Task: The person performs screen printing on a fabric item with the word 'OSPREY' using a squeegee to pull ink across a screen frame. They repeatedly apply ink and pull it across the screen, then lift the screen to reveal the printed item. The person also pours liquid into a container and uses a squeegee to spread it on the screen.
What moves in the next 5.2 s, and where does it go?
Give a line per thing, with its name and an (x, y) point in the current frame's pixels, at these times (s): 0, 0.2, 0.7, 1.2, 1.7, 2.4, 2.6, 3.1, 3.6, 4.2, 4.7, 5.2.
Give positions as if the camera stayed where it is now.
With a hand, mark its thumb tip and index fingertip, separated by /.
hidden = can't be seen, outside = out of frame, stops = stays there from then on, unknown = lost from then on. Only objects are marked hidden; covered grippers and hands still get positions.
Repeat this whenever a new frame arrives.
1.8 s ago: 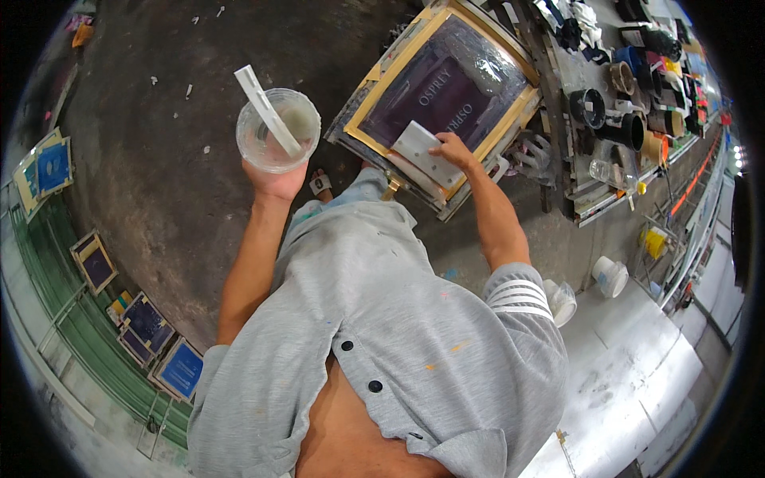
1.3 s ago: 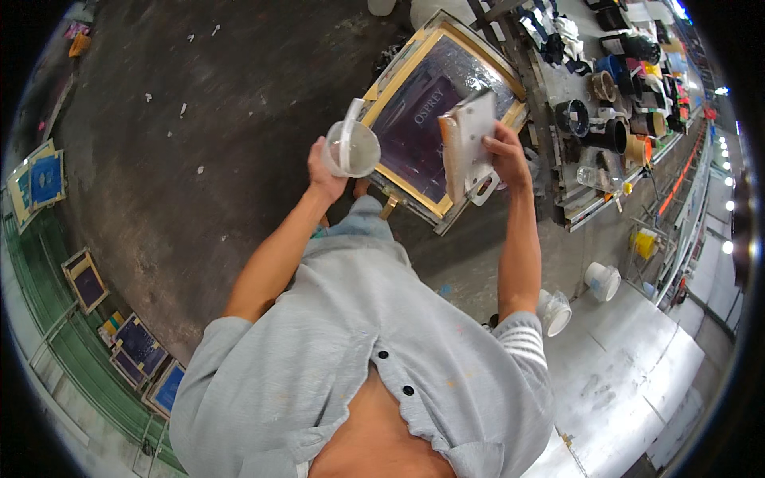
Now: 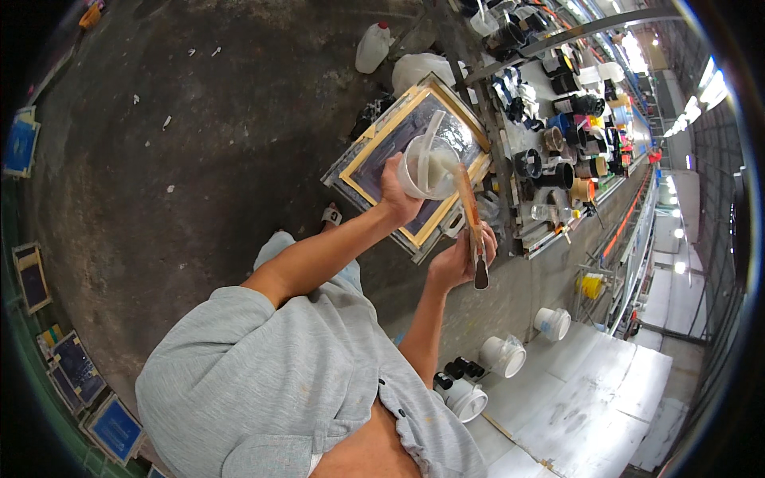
clear plastic ink cup with stirring stick: (429, 167) (441, 169) (439, 163) (374, 122) (389, 113) (338, 142) (359, 150) (406, 178) (453, 133) (517, 130) (523, 132) (523, 132)
metal squeegee with orange blade: (472, 227) (484, 224) (465, 209) (377, 221) (401, 214) (433, 174) (471, 187) (449, 204) (435, 206) (447, 224) (453, 215) (389, 195)
left hand: (398, 152)/(424, 149) (409, 151)/(437, 148) (390, 131)/(427, 126) (305, 116)/(324, 107) (314, 110)/(342, 106) (288, 142)/(306, 133) (316, 138)/(341, 134) (369, 147)/(406, 147) (380, 115)/(405, 114) (482, 118)/(485, 121) (463, 110)/(459, 119) (385, 198)/(382, 198)
right hand: (465, 230)/(481, 233) (469, 226)/(482, 227) (457, 199)/(466, 196) (381, 227)/(380, 218) (410, 208)/(405, 202) (446, 187)/(443, 174) (469, 196)/(473, 182) (442, 212)/(459, 203) (427, 218)/(438, 214) (442, 237)/(452, 227) (456, 227)/(458, 220) (407, 216)/(400, 210)

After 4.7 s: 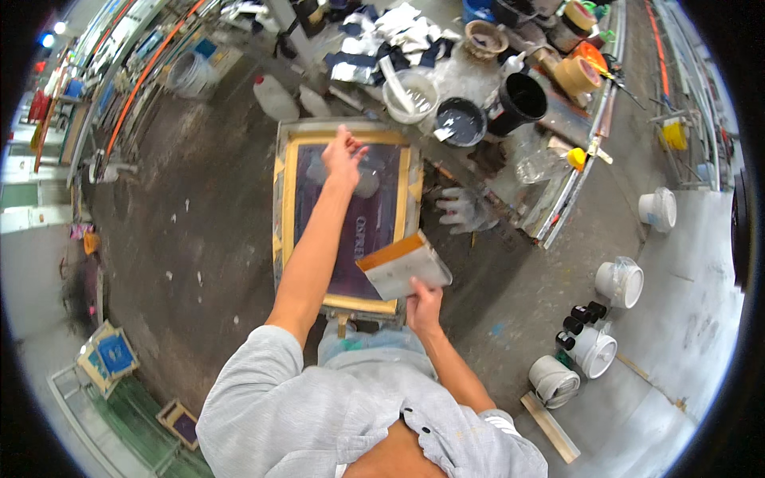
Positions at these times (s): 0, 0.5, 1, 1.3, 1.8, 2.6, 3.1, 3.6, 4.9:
metal squeegee with orange blade: (404, 265) (325, 292) (206, 360) (167, 390) (128, 371) (90, 328) (62, 279) (56, 217) (48, 168)
OSPREY printing screen frame with yellow tape: (348, 220) (348, 220) (329, 214) (251, 260) (126, 277) (87, 283) (71, 241) (65, 187) (57, 150)
left hand: (340, 129)/(348, 139) (317, 303)/(327, 291) (208, 374)/(203, 359) (171, 402)/(165, 387) (127, 382)/(124, 367) (88, 336)/(89, 329) (60, 285)/(62, 276) (52, 222)/(57, 216) (46, 172)/(48, 169)
right hand: (412, 280)/(417, 263) (351, 303)/(348, 294) (400, 246)/(404, 244) (306, 293)/(309, 288) (153, 274)/(153, 272) (80, 252)/(79, 249) (66, 214)/(65, 212) (65, 170)/(65, 169) (58, 133)/(59, 132)

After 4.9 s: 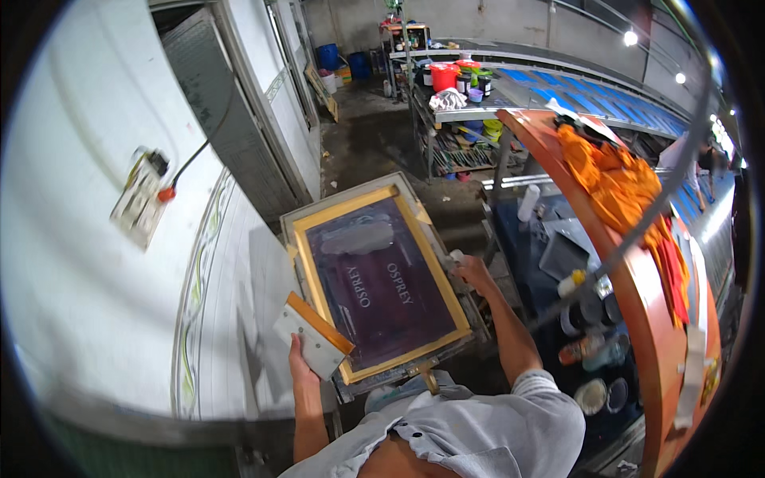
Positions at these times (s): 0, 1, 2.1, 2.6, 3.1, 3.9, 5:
metal squeegee with orange blade: (313, 336) (304, 120) (359, 48) (413, 44) (456, 40) (526, 65) (531, 79)
OSPREY printing screen frame with yellow tape: (375, 281) (342, 114) (388, 57) (440, 63) (479, 61) (518, 80) (515, 82)
left hand: (291, 333)/(307, 323) (294, 116)/(301, 119) (354, 43)/(360, 47) (412, 39)/(417, 44) (454, 35)/(460, 41) (529, 60)/(530, 67) (534, 75)/(533, 83)
right hand: (452, 270)/(457, 271) (373, 96)/(376, 99) (400, 54)/(400, 55) (434, 55)/(436, 56) (470, 53)/(471, 54) (497, 73)/(496, 76) (493, 76)/(489, 79)

